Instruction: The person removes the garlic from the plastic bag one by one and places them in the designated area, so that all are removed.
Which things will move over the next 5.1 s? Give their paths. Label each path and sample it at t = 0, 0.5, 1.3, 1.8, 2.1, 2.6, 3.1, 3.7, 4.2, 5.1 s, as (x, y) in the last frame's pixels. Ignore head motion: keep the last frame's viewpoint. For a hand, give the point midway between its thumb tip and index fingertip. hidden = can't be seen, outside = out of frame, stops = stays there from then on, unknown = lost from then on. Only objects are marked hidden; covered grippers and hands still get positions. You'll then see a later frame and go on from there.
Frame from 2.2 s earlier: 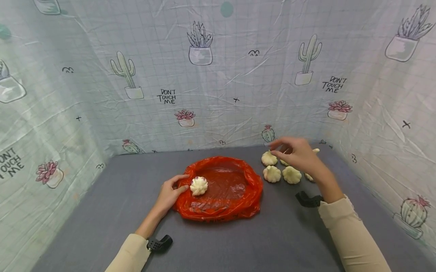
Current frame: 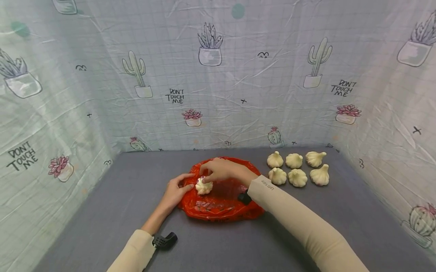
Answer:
white garlic bulb: (204, 186) (204, 187) (208, 190) (209, 192) (211, 196) (212, 190) (208, 184) (213, 185) (213, 181) (218, 167)
right hand: (199, 180) (202, 185) (206, 189) (208, 189) (204, 192) (205, 193) (203, 184) (205, 178) (204, 172) (215, 160)

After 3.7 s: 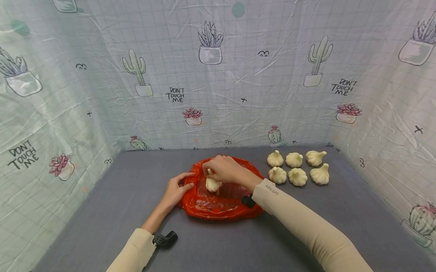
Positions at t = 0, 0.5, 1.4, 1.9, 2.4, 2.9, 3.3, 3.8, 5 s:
white garlic bulb: (213, 184) (213, 180) (218, 166) (229, 164) (240, 163) (253, 165) (267, 164) (276, 167) (284, 166)
right hand: (205, 177) (205, 171) (215, 159) (228, 157) (242, 157) (259, 158) (274, 158) (284, 161) (294, 162)

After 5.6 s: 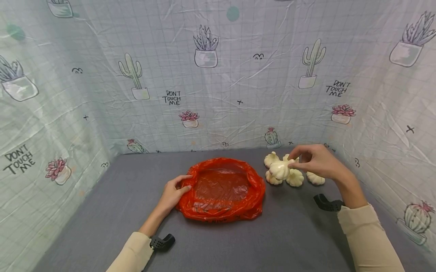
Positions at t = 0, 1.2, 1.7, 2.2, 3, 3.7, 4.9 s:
white garlic bulb: (279, 170) (280, 185) (281, 190) (281, 194) stops
right hand: (288, 165) (285, 179) (287, 183) (286, 186) (283, 185) (283, 184) (280, 183)

